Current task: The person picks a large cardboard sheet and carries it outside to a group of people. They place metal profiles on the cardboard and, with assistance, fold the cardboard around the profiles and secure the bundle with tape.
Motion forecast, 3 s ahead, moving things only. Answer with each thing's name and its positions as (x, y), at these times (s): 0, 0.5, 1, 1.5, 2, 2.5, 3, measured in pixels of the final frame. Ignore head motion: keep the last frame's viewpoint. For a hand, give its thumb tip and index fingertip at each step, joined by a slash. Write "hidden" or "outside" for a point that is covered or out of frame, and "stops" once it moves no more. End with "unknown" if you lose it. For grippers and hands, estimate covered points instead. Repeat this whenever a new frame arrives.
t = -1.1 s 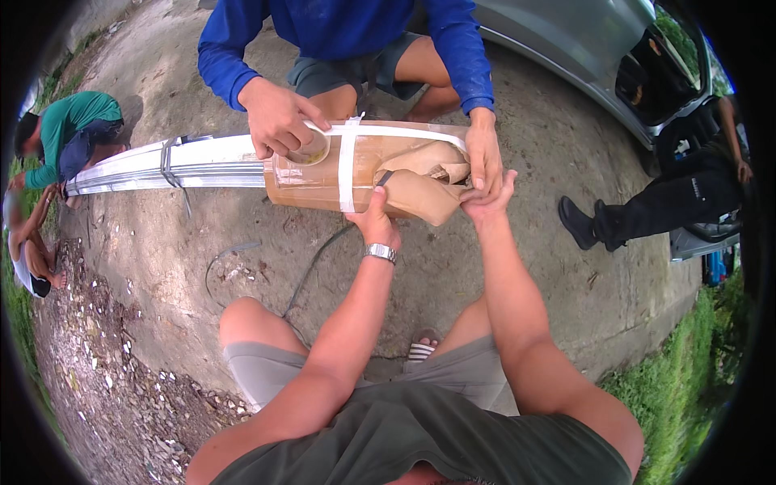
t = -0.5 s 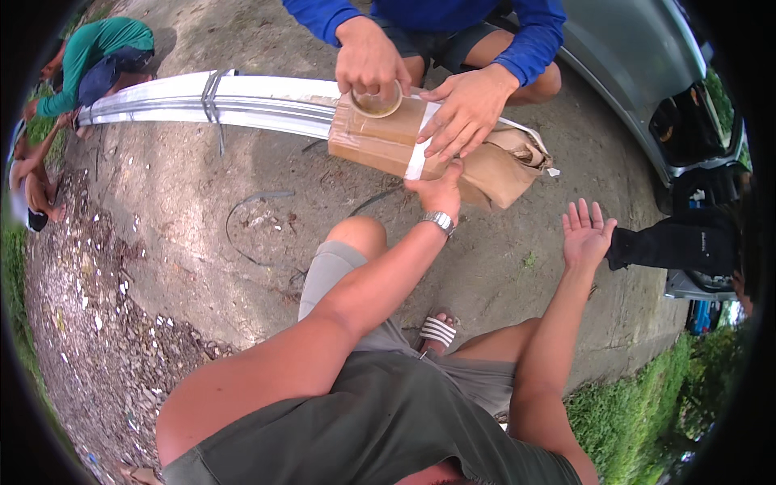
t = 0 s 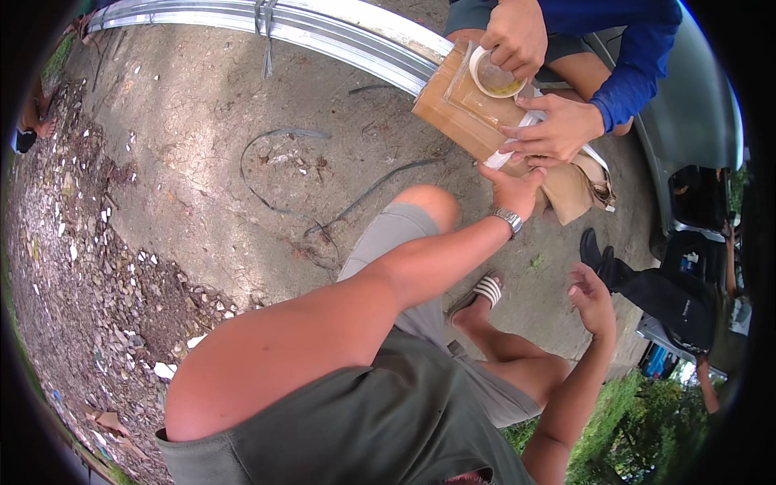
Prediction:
cardboard-wrapped bundle of metal profiles: (446, 97) (439, 98) (432, 84) (434, 79) (432, 78) (407, 87) (434, 95)
dark plastic strap: (373, 187) (373, 187) (373, 187) (432, 213) (424, 237) (486, 234) (521, 242)
left hand: (538, 169)/(481, 161) (538, 170)/(482, 164) (535, 169)/(487, 164) (539, 169)/(492, 159) (527, 168)/(487, 155) (512, 175)/(496, 162) (526, 166)/(477, 148)
right hand: (573, 282)/(576, 267) (452, 217)/(457, 195) (427, 196)/(431, 181) (435, 221)/(438, 217) (458, 204)/(465, 202) (473, 244)/(474, 243) (507, 249)/(506, 247)

